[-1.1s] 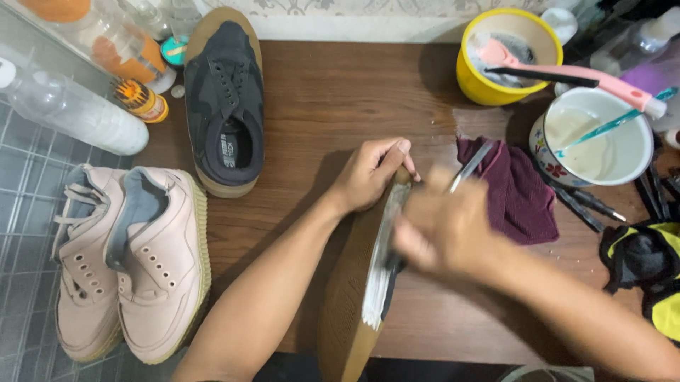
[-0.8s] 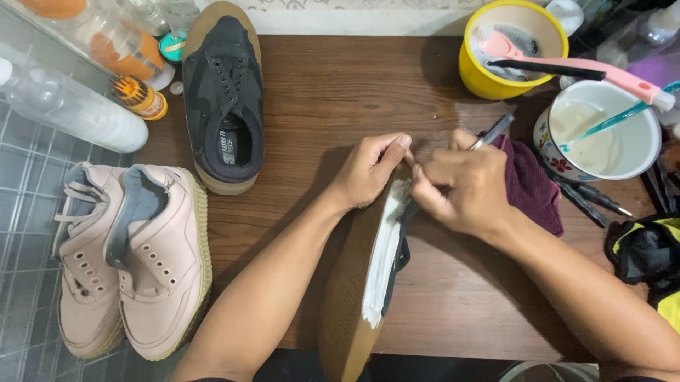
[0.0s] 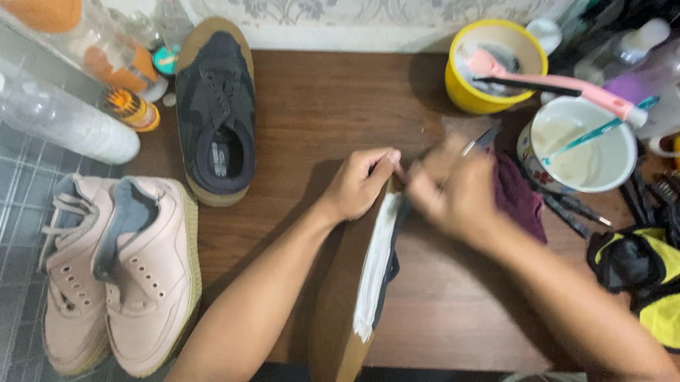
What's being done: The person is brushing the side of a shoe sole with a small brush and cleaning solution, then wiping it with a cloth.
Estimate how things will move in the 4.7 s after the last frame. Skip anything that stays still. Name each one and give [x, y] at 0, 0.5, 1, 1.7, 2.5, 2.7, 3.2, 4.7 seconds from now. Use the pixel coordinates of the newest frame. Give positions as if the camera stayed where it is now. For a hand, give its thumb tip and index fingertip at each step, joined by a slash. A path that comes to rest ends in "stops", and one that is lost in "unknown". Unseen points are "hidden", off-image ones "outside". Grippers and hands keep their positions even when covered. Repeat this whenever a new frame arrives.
small gray-handled brush: [448, 172] [432, 189] [444, 175] [440, 176] [415, 203] [434, 161] [431, 175] [576, 143]
left hand: [399, 152]/[408, 178] [400, 154]/[394, 182] [395, 153]/[394, 180] [397, 152]/[405, 179] [402, 163]/[398, 186] [412, 157]/[407, 183] [408, 164]/[399, 190] [394, 157]/[409, 187]
right hand: [414, 169]/[439, 194] [395, 202]/[421, 220] [403, 179]/[430, 201] [401, 185]/[429, 205] [371, 214]/[411, 231] [384, 177]/[415, 191] [385, 197]/[413, 209] [495, 165]/[568, 149]

